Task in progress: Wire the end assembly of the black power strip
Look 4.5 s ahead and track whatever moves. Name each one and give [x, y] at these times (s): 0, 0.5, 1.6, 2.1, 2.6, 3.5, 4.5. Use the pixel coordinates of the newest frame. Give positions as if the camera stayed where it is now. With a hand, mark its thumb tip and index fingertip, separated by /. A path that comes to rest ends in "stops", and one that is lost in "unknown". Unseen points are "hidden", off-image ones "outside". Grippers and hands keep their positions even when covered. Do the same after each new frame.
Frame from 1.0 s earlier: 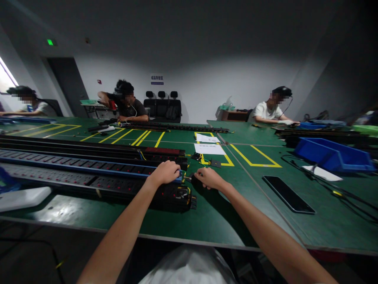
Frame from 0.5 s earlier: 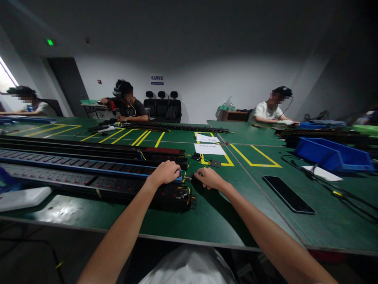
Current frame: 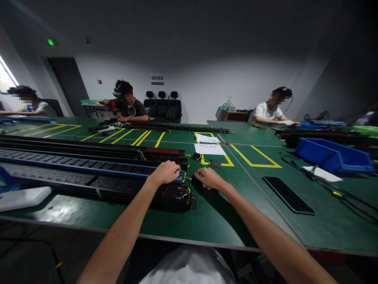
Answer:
left hand: [179, 171]/[179, 172] [179, 171]/[180, 172] [183, 172]/[185, 173] stops
right hand: [196, 175]/[199, 181] [196, 175]/[199, 181] [200, 174]/[201, 176] [202, 173]/[205, 177] stops

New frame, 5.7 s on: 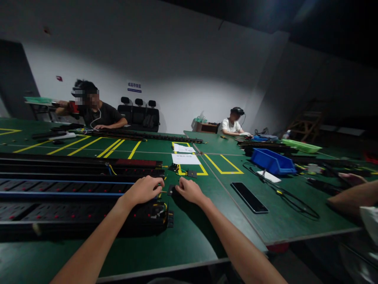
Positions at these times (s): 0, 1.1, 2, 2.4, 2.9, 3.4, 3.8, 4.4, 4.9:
black end cap with mounting bracket: [172, 190] [172, 190] [172, 190] [172, 190] [172, 190] [174, 191] [178, 187] [180, 186] [174, 189]
right hand: [177, 187]/[181, 188] [178, 187]/[181, 188] [179, 188]/[181, 189] [181, 186]/[184, 190] [182, 186]/[184, 190] [183, 187]/[179, 186] [184, 188]/[181, 185] [184, 191]/[181, 188] [177, 194]/[177, 195]

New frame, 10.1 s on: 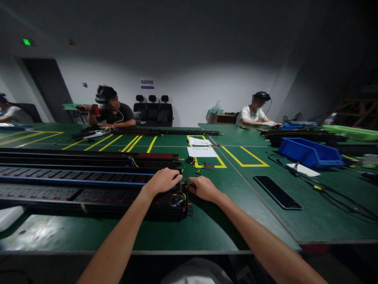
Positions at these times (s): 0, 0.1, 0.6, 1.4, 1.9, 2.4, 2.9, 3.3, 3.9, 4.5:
right hand: [188, 187]/[187, 185] [188, 187]/[187, 184] [189, 187]/[187, 184] [190, 187]/[187, 184] [187, 186]/[186, 184] [183, 187]/[178, 186] [184, 185]/[179, 183] [197, 176]/[196, 170] [193, 179]/[194, 171] [193, 179]/[195, 173]

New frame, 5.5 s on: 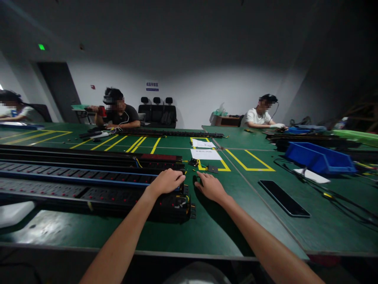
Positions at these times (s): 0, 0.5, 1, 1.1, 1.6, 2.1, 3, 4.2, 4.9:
short yellow-green ground wire: hidden hidden hidden hidden hidden hidden [197, 173] [200, 174] [204, 170]
right hand: [197, 182]/[197, 173] [197, 182]/[197, 173] [196, 182]/[197, 174] [196, 182]/[196, 174] [196, 182]/[197, 174] [200, 180]/[200, 178] [202, 175]/[198, 176] [200, 172]/[201, 173] [198, 172]/[203, 175]

